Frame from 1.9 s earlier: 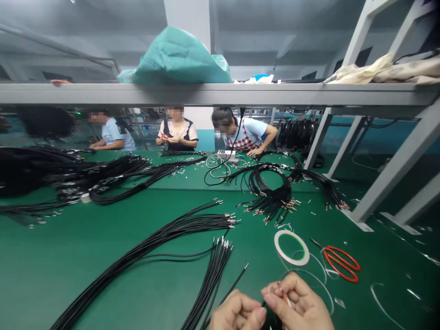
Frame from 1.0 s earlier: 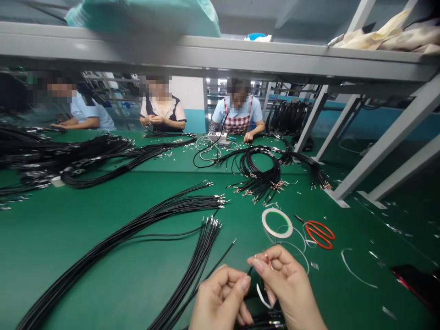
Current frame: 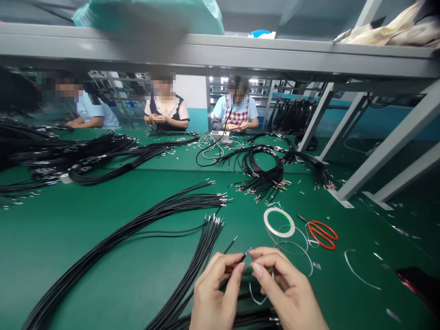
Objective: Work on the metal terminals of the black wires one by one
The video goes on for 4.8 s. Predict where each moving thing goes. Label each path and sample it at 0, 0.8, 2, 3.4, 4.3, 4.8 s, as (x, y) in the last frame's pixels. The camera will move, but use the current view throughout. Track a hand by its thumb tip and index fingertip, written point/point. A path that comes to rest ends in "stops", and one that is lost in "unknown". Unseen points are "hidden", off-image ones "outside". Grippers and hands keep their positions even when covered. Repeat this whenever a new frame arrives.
black wire with metal terminal: (243, 259) (252, 267) (252, 266) (249, 267) (251, 263) (246, 260)
copper foil tape strip with white backing: (253, 294) (255, 301) (257, 298) (252, 302) (254, 299) (252, 311)
left hand: (243, 270)/(246, 261) (245, 278)/(256, 269) (249, 279)/(256, 260) (248, 277)/(251, 263) (254, 265)/(256, 265) (244, 256)/(245, 263)
right hand: (258, 269)/(253, 275) (255, 265)/(255, 280) (255, 264)/(256, 279) (255, 268)/(253, 278) (255, 266)/(253, 277) (252, 266)/(244, 255)

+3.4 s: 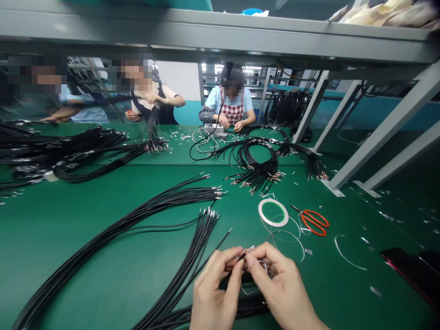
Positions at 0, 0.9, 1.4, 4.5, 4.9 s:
black wire with metal terminal: (242, 257) (244, 253) (239, 250) hidden (229, 245)
copper foil tape strip with white backing: (245, 289) (246, 286) (244, 298) hidden (239, 282)
left hand: (241, 266)/(244, 252) (246, 255)/(249, 255) (236, 246)/(238, 253) unknown
right hand: (248, 257)/(246, 267) (247, 255)/(245, 266) (245, 255)/(238, 245) unknown

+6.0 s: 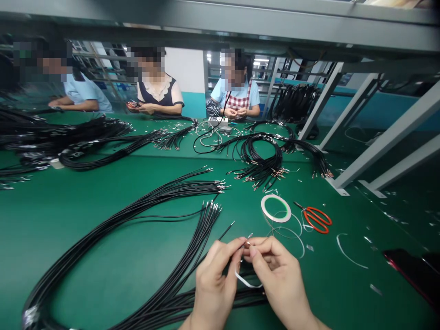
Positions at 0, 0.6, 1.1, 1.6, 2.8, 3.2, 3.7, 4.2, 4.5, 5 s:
copper foil tape strip with white backing: (243, 280) (243, 279) (241, 274) (233, 284) (241, 278) (242, 279) (243, 282) (246, 291) stops
left hand: (239, 256)/(246, 241) (240, 255)/(247, 240) (246, 246)/(248, 242) (242, 243)/(239, 248) (242, 242)/(240, 242) (242, 242)/(241, 244) (243, 242)/(243, 248) (245, 242)/(245, 250) stops

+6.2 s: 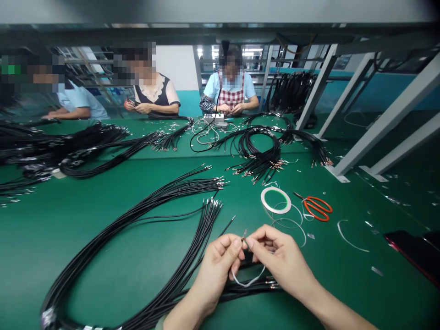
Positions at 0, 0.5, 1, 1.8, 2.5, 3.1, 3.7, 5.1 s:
copper foil tape strip with white backing: (245, 283) (248, 288) (244, 281) (243, 278) (245, 271) (249, 278) (252, 282) (253, 260)
left hand: (243, 238)/(245, 253) (244, 240)/(245, 240) (242, 238)/(242, 243) (241, 237)/(241, 240) (247, 240)/(242, 240) (245, 241)/(245, 246) (245, 242)/(246, 259) (249, 242)/(249, 252)
right hand: (248, 241)/(249, 249) (249, 241)/(249, 250) (248, 247)/(246, 256) (248, 247)/(246, 255) (250, 242)/(247, 250) (248, 241)/(248, 249) (247, 243)/(247, 249) (251, 234)/(261, 231)

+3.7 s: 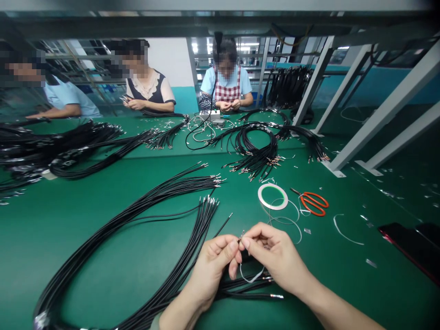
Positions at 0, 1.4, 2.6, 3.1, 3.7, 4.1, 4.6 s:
black wire with metal terminal: (240, 240) (242, 238) (238, 231) (240, 244) (239, 239) (237, 239) (229, 263)
copper foil tape strip with white backing: (248, 280) (250, 257) (250, 273) (249, 287) (251, 285) (250, 286) (246, 261)
left hand: (241, 240)/(243, 256) (245, 240)/(245, 249) (235, 239)/(242, 236) (245, 245)/(243, 245) (240, 241)/(238, 240) (235, 237)/(234, 240) (221, 232)/(221, 229)
right hand: (243, 241)/(243, 247) (247, 232)/(257, 228) (248, 235)/(241, 231) (243, 246)/(233, 241) (245, 246)/(234, 230) (243, 245)/(232, 235) (248, 230)/(245, 232)

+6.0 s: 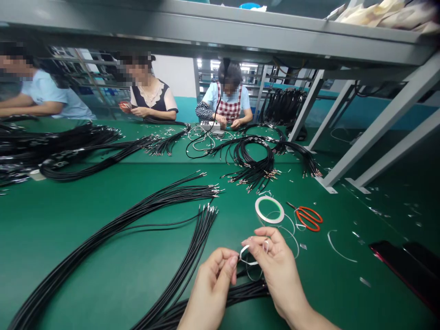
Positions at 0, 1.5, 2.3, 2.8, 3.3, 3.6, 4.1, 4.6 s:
black wire with metal terminal: (238, 260) (238, 253) (237, 240) (244, 245) stops
copper foil tape strip with white backing: (243, 253) (250, 248) (251, 274) (249, 267) (250, 272) (250, 272) (250, 272) (248, 267)
left hand: (238, 256)/(238, 271) (235, 255)/(237, 245) (234, 251)/(233, 239) (237, 257)/(242, 247) (239, 261)/(252, 251) (239, 263)/(253, 247) (238, 263)/(255, 245) (242, 253)/(248, 242)
right hand: (248, 240)/(255, 234) (252, 241)/(255, 226) (258, 239)/(251, 244) (253, 250)/(248, 259) (251, 249)/(251, 262) (251, 248)/(253, 261) stops

